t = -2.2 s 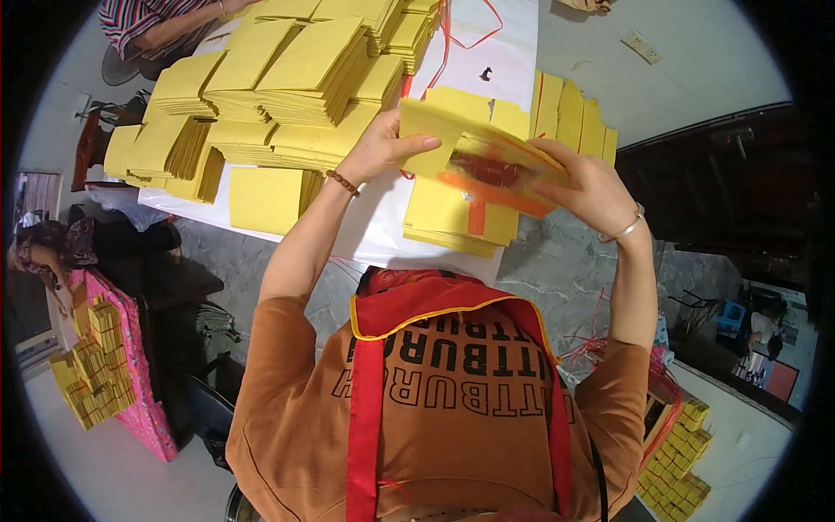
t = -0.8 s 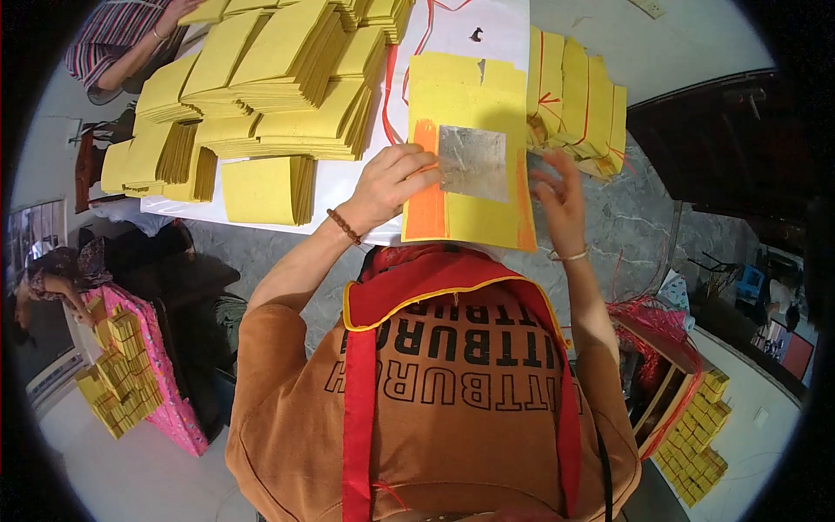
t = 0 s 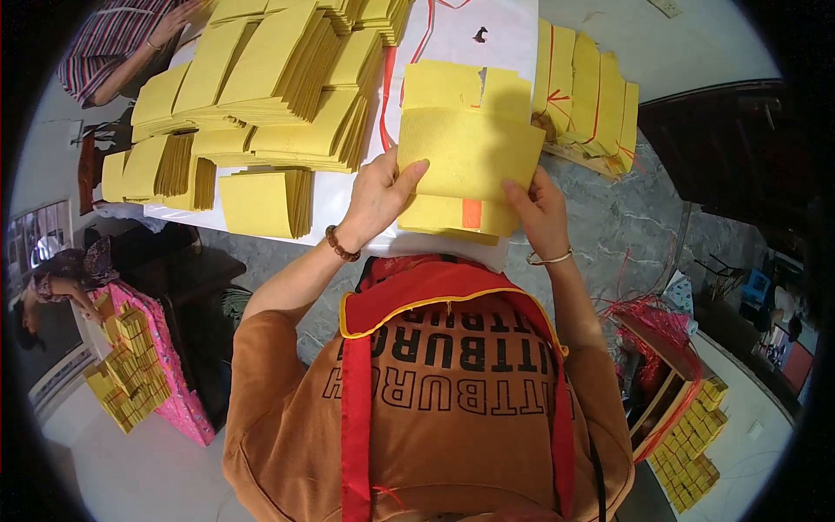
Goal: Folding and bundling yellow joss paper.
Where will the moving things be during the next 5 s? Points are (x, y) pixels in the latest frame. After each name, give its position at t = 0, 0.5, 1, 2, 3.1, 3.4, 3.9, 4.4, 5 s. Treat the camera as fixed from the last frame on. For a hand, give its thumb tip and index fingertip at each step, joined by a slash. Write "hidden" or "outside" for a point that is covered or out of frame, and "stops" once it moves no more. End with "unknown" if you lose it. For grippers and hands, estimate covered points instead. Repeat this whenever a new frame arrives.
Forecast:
yellow joss paper bunch with silver square and orange edges: (467, 154) (461, 150) (463, 151) (459, 183) (262, 205) (263, 204) (267, 199) (269, 196) (262, 203)
left hand: (423, 168)/(419, 165) (420, 159)/(417, 151) (425, 140)/(414, 105) (479, 202)/(488, 167) (269, 224)/(273, 202) (287, 237)/(281, 203) (286, 238)/(284, 207) (278, 208)/(273, 185) (421, 235)/(427, 199)
right hand: (506, 184)/(508, 168) (504, 183)/(510, 167) (500, 183)/(506, 167) (472, 212)/(491, 174) (339, 252)/(329, 231) (308, 237)/(299, 207) (300, 236)/(298, 205) (295, 248)/(289, 214) (520, 195)/(533, 171)

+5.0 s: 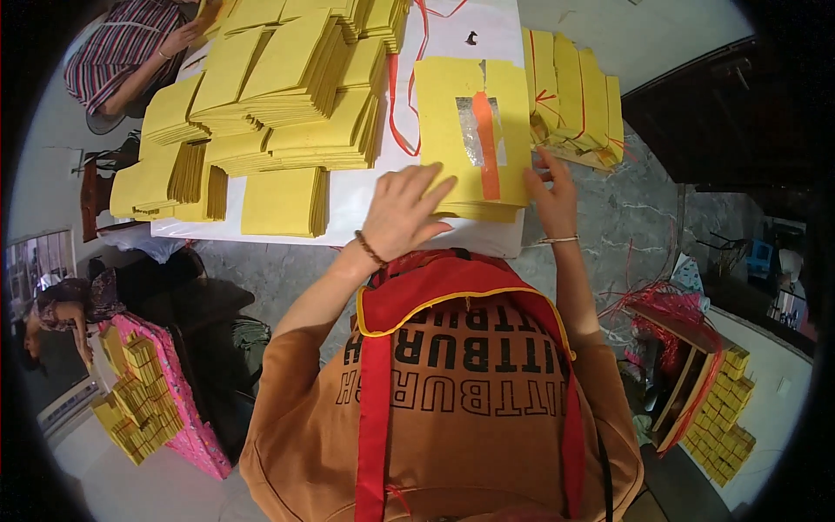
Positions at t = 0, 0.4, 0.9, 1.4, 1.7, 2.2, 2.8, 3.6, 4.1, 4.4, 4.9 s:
left hand: (442, 217)/(446, 178) (458, 206)/(463, 171) (431, 127)/(443, 104) (448, 181)/(476, 155) (449, 184)/(473, 165) (453, 187)/(455, 171) (451, 165)/(446, 162) (446, 164)/(444, 167) (418, 143)/(419, 141) (435, 166)/(435, 164) (423, 149)/(429, 141)
right hand: (528, 172)/(536, 149) (516, 163)/(520, 137) (549, 103)/(536, 85) (534, 172)/(531, 150) (529, 170)/(527, 151) (533, 157)/(521, 147) (536, 159)/(530, 148) (536, 161)/(525, 152) (543, 150)/(535, 138) (534, 129)/(504, 124) (537, 127)/(505, 121)

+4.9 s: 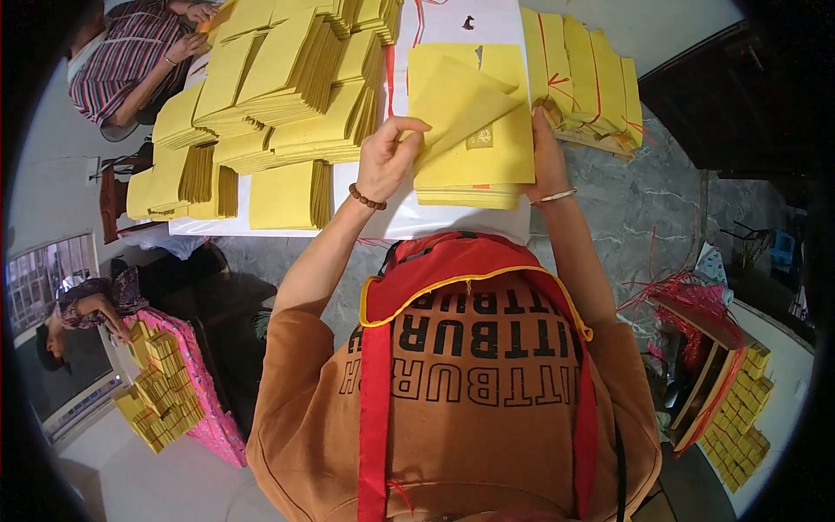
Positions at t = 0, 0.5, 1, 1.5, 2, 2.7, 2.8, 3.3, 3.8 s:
left hand: (418, 138)/(424, 130) (443, 161)/(457, 144) (480, 104)/(470, 95) (457, 103)/(465, 106) (381, 99)/(399, 90) (424, 106)/(441, 104) (418, 107)/(434, 102) (384, 99)/(405, 91) (404, 101)/(426, 95)
right hand: (536, 109)/(503, 105) (526, 115)/(505, 112) (463, 150)/(478, 109) (514, 116)/(498, 107) (508, 127)/(494, 112) (516, 117)/(492, 108) (513, 117)/(491, 108) (505, 127)/(494, 111) (519, 116)/(492, 110)

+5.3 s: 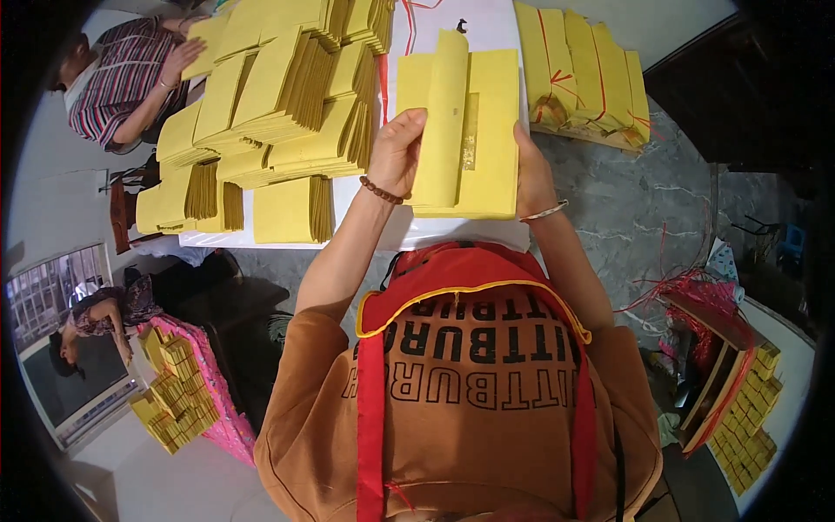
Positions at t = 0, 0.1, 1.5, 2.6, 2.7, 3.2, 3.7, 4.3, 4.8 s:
yellow joss paper bunch with central orange stripe: (465, 130) (462, 131) (463, 102) (461, 105) (460, 109) (465, 108) (463, 102) (474, 116) (482, 153)
left hand: (422, 115)/(435, 116) (411, 114)/(425, 114) (406, 93)/(396, 49) (393, 121)/(362, 76) (386, 117)/(336, 69) (392, 97)/(357, 48) (359, 80)/(356, 45) (426, 105)/(414, 74) (436, 116)/(402, 77)
right hand: (505, 128)/(485, 118) (505, 129)/(486, 119) (517, 120)/(493, 83) (528, 105)/(522, 82) (535, 100)/(529, 76) (544, 96)/(540, 67) (549, 74)/(547, 54) (574, 131)/(559, 114) (535, 126)/(525, 106)

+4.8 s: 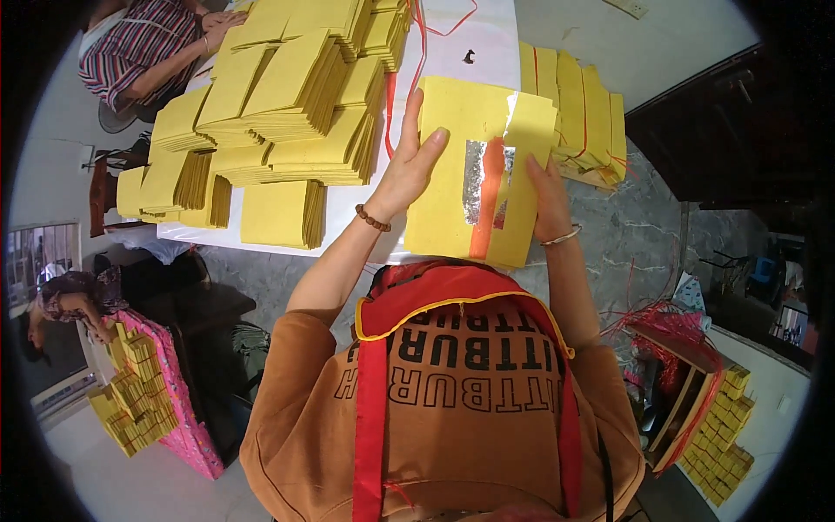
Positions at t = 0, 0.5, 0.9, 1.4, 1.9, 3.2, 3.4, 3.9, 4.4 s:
yellow joss paper bunch with central orange stripe: (480, 175) (474, 169) (468, 166) (467, 167) (469, 161) (475, 151) (478, 154) (483, 156) (489, 157)
left hand: (443, 136)/(414, 96) (436, 132)/(423, 97) (422, 118)/(436, 114) (425, 119)/(434, 118) (424, 119)/(415, 100) (435, 126)/(417, 90) (500, 152)/(493, 125) (476, 145)/(482, 135) (487, 147)/(490, 139)
right hand: (531, 154)/(522, 136) (524, 137)/(513, 122) (531, 125)/(502, 118) (527, 125)/(503, 117) (527, 122)/(506, 114) (507, 162)/(503, 136) (484, 181)/(492, 145) (494, 160)/(489, 137) (493, 161)/(489, 139)

